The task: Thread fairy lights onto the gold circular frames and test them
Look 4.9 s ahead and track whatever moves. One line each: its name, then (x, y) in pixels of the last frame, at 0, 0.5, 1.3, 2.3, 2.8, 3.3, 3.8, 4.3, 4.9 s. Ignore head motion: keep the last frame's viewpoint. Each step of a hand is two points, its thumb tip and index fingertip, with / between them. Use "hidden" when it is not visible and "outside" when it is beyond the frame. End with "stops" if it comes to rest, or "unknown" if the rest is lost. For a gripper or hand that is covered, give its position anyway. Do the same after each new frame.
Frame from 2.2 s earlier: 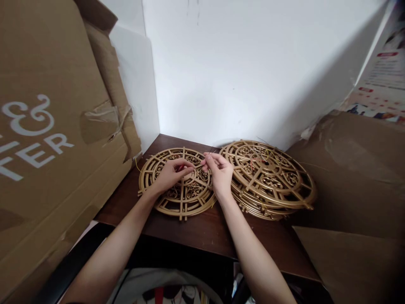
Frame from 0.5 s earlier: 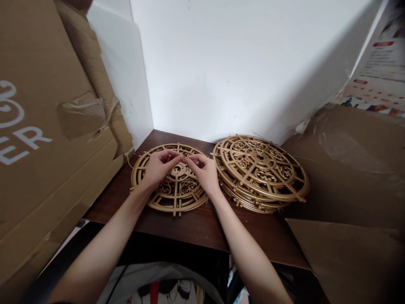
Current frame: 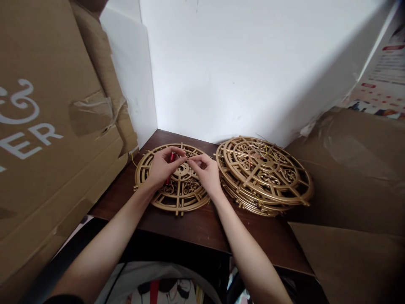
red cylindrical battery: (171, 166) (171, 163) (174, 158) hidden hidden (173, 174) (166, 161) stops
left hand: (188, 158)/(185, 155) (187, 158)/(183, 150) (185, 156)/(181, 148) (192, 162)/(191, 155) (191, 161)/(190, 156) (187, 156)/(183, 154) (167, 144)/(163, 144) (167, 145)/(163, 147) (167, 145)/(162, 149)
right hand: (189, 161)/(188, 162) (191, 158)/(193, 155) (194, 156)/(193, 158) (191, 159)/(191, 158) (192, 159)/(191, 158) (203, 154)/(189, 156) (198, 154)/(196, 150) (176, 171)/(175, 172) (175, 173)/(175, 175)

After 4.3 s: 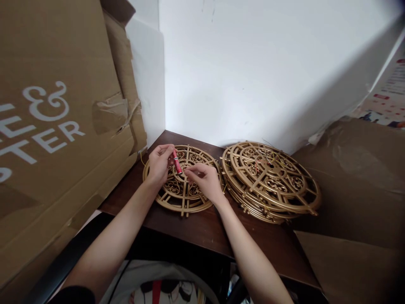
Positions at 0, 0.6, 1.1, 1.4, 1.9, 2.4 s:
left hand: (177, 146)/(172, 147) (176, 146)/(171, 149) (176, 146)/(171, 149) (178, 147)/(172, 149) (180, 148)/(174, 150) (187, 150)/(185, 150)
right hand: (185, 172)/(183, 173) (183, 173)/(183, 175) (183, 173)/(183, 175) (185, 174)/(184, 178) (186, 177)/(185, 182) (194, 164)/(189, 165)

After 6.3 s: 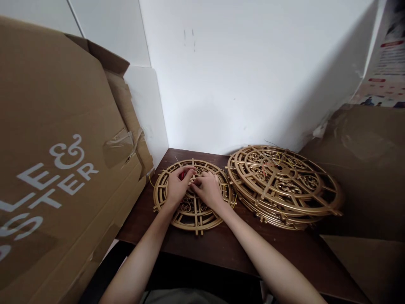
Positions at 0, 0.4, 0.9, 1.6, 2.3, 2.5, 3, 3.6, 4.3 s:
red cylindrical battery: (182, 176) (179, 174) (180, 174) (178, 184) (175, 180) (178, 176) (182, 176) stops
left hand: (194, 170)/(195, 168) (191, 168)/(192, 167) (191, 168)/(191, 167) (188, 167)/(188, 167) (184, 170)/(178, 156) (183, 177)/(189, 166) (192, 177)/(197, 179) (193, 174)/(197, 174) (189, 178)/(190, 165)
right hand: (191, 184)/(194, 187) (192, 185)/(190, 179) (190, 188)/(190, 186) (196, 181)/(195, 183) (201, 176)/(200, 177) (201, 176)/(200, 177) (199, 179)/(198, 179) (194, 183)/(192, 176) (202, 175)/(206, 171)

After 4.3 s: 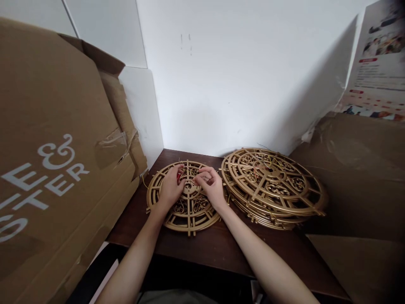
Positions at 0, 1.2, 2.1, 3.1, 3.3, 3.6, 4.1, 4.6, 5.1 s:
red cylindrical battery: (179, 177) (176, 188) (178, 189) (178, 186) (179, 185) (179, 188) (175, 184) (178, 183) (176, 187)
left hand: (183, 180)/(184, 166) (189, 172)/(189, 172) (196, 179)/(194, 179) (195, 176)/(192, 179) (196, 178)/(193, 179) (195, 177)/(191, 179) (194, 178)/(191, 179) (194, 177)/(192, 175) (192, 175)/(186, 164)
right hand: (196, 177)/(200, 173) (190, 184)/(189, 186) (191, 184)/(189, 186) (194, 181)/(192, 183) (195, 180)/(193, 182) (194, 180)/(193, 182) (191, 183)/(192, 181) (195, 179)/(193, 180) (196, 179)/(194, 179)

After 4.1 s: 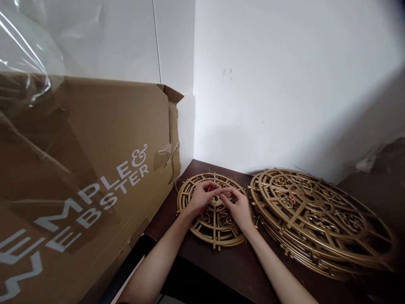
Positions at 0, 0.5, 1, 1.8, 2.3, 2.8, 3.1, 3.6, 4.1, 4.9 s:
left hand: (225, 189)/(221, 190) (224, 189)/(222, 187) (222, 186)/(216, 175) (225, 188)/(222, 188) stops

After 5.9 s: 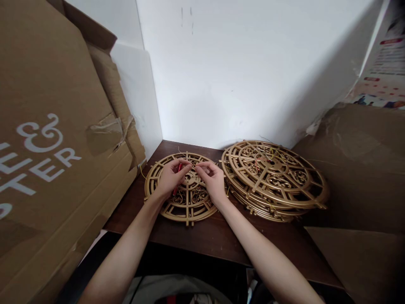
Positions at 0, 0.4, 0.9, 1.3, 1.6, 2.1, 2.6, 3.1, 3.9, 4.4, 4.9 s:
left hand: (193, 166)/(191, 166) (194, 167)/(191, 167) (192, 166)/(191, 164) (188, 163)/(182, 158) (193, 166)/(189, 164) (195, 169)/(194, 166) (195, 168)/(193, 167) (195, 169)/(191, 169) (173, 155)/(171, 161) stops
right hand: (196, 167)/(197, 168) (200, 167)/(197, 166) (193, 169)/(193, 171) (197, 167)/(197, 168) (198, 167)/(197, 168) (197, 169)/(194, 169) (197, 170)/(194, 170) (196, 169)/(193, 170) (192, 172)/(190, 173) (179, 188)/(181, 191) (178, 188)/(181, 191)

